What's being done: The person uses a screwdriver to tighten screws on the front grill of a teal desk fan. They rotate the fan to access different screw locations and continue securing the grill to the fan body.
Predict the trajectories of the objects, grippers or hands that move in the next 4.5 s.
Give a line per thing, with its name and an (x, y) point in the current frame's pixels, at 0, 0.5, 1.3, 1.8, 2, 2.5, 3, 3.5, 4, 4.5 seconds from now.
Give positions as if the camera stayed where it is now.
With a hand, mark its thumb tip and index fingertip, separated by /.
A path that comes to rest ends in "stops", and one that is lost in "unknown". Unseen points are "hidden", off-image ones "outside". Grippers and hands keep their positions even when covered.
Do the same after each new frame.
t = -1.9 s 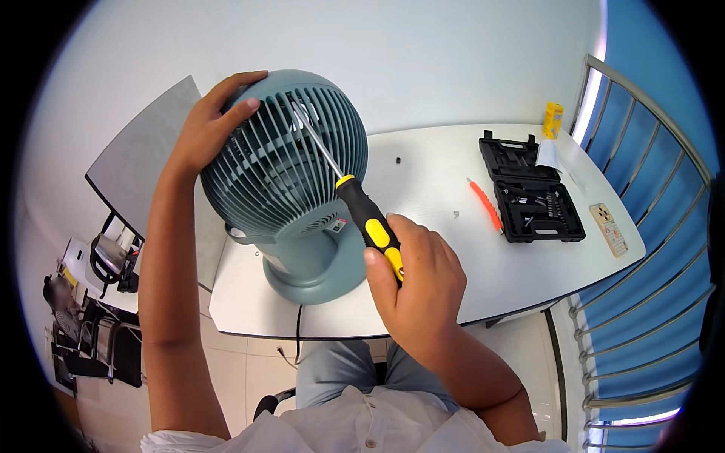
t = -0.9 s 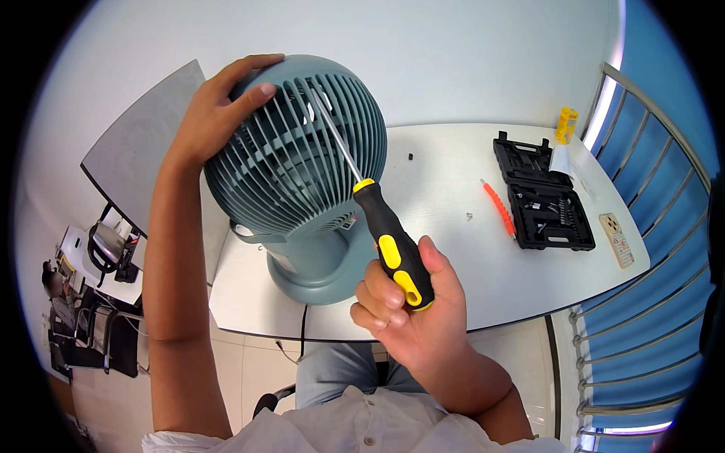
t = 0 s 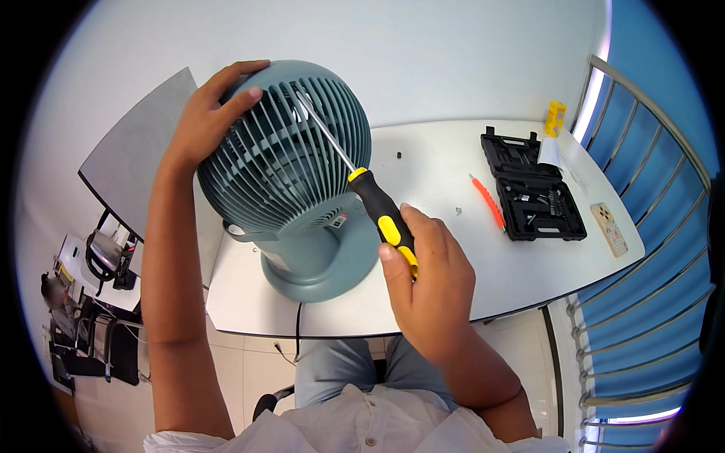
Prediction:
black and yellow screwdriver: (362, 183) (356, 190) (497, 244) (505, 246) (505, 248) (506, 242) (510, 233) (492, 235) (495, 235) (480, 243)
small silver screw: (458, 211) (458, 211) (458, 211) (458, 211) (458, 211) (458, 211) (458, 211) (447, 207) (435, 203) (423, 198)
left hand: (255, 92)/(263, 69) (256, 92)/(264, 69) (190, 43)/(238, 32) (466, 215)/(469, 154) (475, 219)/(475, 170) (341, 327)/(341, 310) (441, 241)/(450, 227) (448, 209)/(450, 209) (443, 200)/(444, 198) (421, 197)/(424, 196)
right hand: (384, 244)/(404, 211) (406, 224)/(367, 226) (518, 275)/(497, 265) (522, 276)/(504, 265) (522, 277)/(504, 268) (521, 274)/(505, 270) (508, 270)/(514, 254) (490, 275)/(497, 255) (492, 276)/(498, 254) (490, 285)/(490, 261)

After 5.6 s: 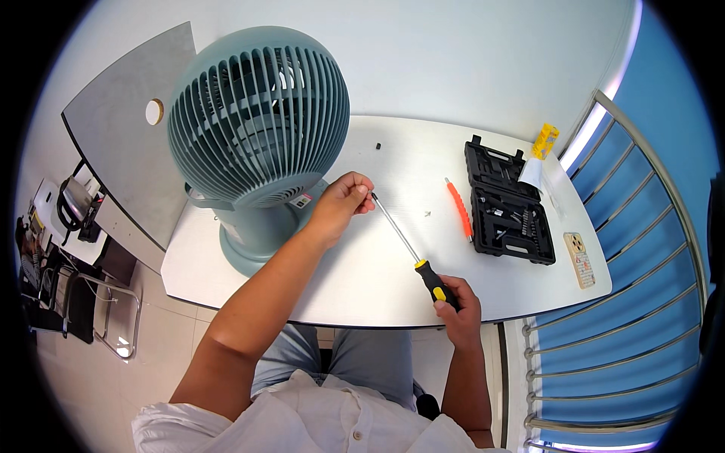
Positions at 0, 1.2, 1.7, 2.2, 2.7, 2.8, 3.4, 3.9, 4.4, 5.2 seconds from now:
teal desk fan: (258, 147) (258, 147) (258, 147) (258, 147) (258, 147) (258, 147) (261, 149) (259, 152) (261, 152) (248, 160)
black and yellow screwdriver: (419, 262) (426, 257) (463, 245) (466, 246) (465, 248) (464, 250) (463, 252) (463, 254) (462, 251) (469, 248)
small silver screw: (370, 191) (380, 187) (435, 159) (438, 157) (437, 157) (437, 158) (438, 164) (437, 166) (437, 166) (442, 161)
left hand: (366, 185)/(371, 190) (361, 198)/(365, 180) (365, 381)/(376, 369) (357, 385)/(381, 373) (361, 374)/(397, 352) (365, 271)/(406, 227) (261, 70)/(260, 28) (216, 59)/(244, 35) (211, 35)/(236, 31) (328, 379)/(325, 364)
right hand: (433, 303)/(437, 279) (441, 296)/(443, 274) (472, 291)/(469, 268) (472, 290)/(468, 268) (473, 295)/(471, 270) (472, 294)/(468, 270) (471, 298)/(470, 273) (472, 301)/(469, 275) (470, 297)/(467, 273) (479, 293)/(474, 270)

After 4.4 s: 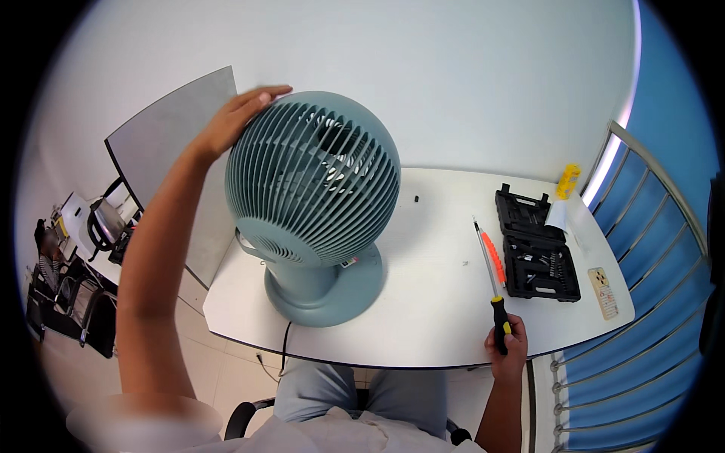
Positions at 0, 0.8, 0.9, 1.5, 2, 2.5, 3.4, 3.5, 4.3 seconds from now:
left hand: (270, 92)/(290, 88) (387, 412)/(385, 399) (388, 409)/(387, 398) (397, 407)/(398, 397) (421, 378)/(422, 370) (410, 344)/(409, 340) (329, 106)/(326, 87) (329, 106)/(327, 87) (309, 84)/(320, 91)

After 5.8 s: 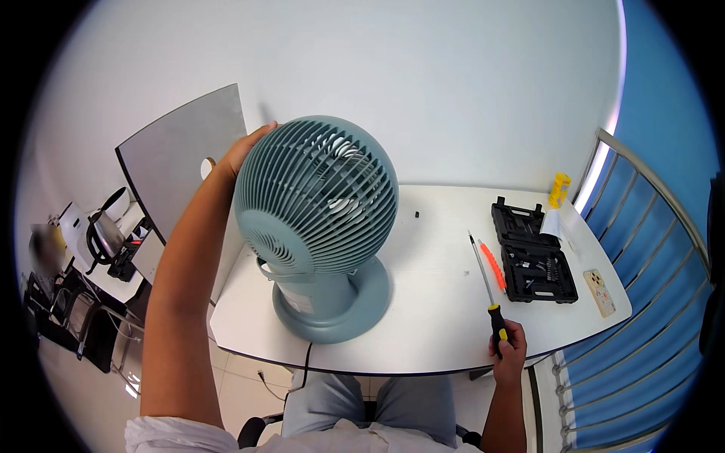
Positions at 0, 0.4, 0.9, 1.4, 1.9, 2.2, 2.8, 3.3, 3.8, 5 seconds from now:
teal desk fan: (319, 226) (315, 231) stops
black and yellow screwdriver: (493, 304) (479, 287) (473, 225) (460, 222) (439, 226) (430, 222) (431, 222) (457, 224) (466, 245) (427, 249)
small silver screw: (469, 232) (435, 203) (400, 154) (408, 165) (395, 175) (384, 178) (376, 166) (360, 128) (364, 138) (395, 166)
left hand: (273, 122)/(289, 132) (259, 132)/(273, 143) (252, 129)/(270, 138) (318, 125)/(330, 116) (313, 122)/(325, 114) (313, 122)/(326, 113) (320, 127)/(329, 117) (345, 139)/(363, 117) (360, 137)/(366, 134) (330, 131)/(336, 120)
right hand: (500, 344)/(499, 322) (487, 335)/(495, 307) (493, 284)/(513, 249) (487, 281)/(498, 249) (462, 274)/(469, 249) (459, 272)/(461, 245) (464, 281)/(466, 253) (480, 310)/(512, 278) (487, 334)/(527, 305) (437, 305)/(444, 295)

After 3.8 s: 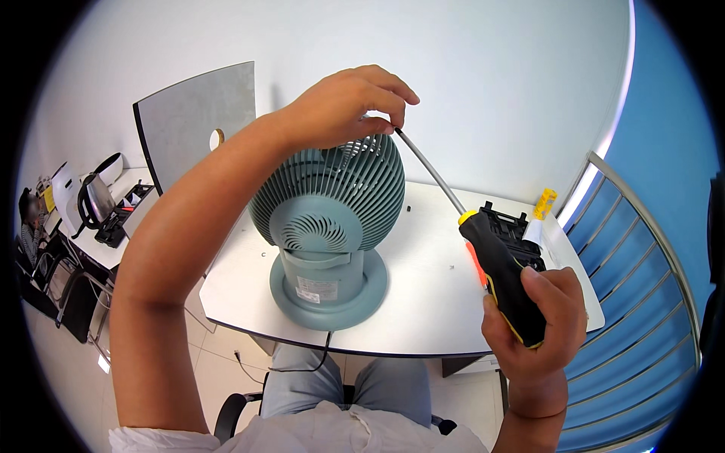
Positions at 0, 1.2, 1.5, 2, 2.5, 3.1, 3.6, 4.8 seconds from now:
teal desk fan: (326, 215) (322, 213) (322, 212) (321, 210) (318, 200) (319, 195) (319, 196) hidden
black and yellow screwdriver: (471, 223) (437, 225) (428, 219) (415, 210) (402, 206) stops
small silver screw: (394, 127) (419, 154) (417, 153) (416, 152) hidden hidden hidden hidden
left hand: (381, 127)/(388, 125) (352, 118)/(355, 109) (352, 119)/(355, 109) (350, 120)/(351, 109) stops
right hand: (482, 303)/(520, 270) (439, 277)/(451, 263) (427, 275)/(438, 255) (411, 261)/(408, 249) (392, 253)/(384, 251) (382, 253)/(384, 267) (387, 251)/(386, 263) (384, 248)/(383, 257)

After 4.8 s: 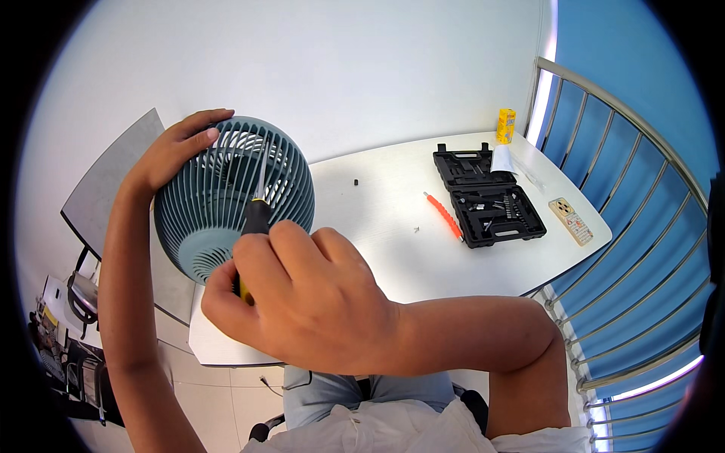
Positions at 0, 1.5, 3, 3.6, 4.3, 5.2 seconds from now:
black and yellow screwdriver: (257, 213) (282, 193) (273, 195) (275, 192) (257, 212) (262, 211)
right hand: (259, 268)/(254, 283) (304, 265)/(279, 241) (277, 284)/(258, 263) (306, 267)/(264, 248) (266, 303)/(233, 294) (259, 298)/(237, 279)

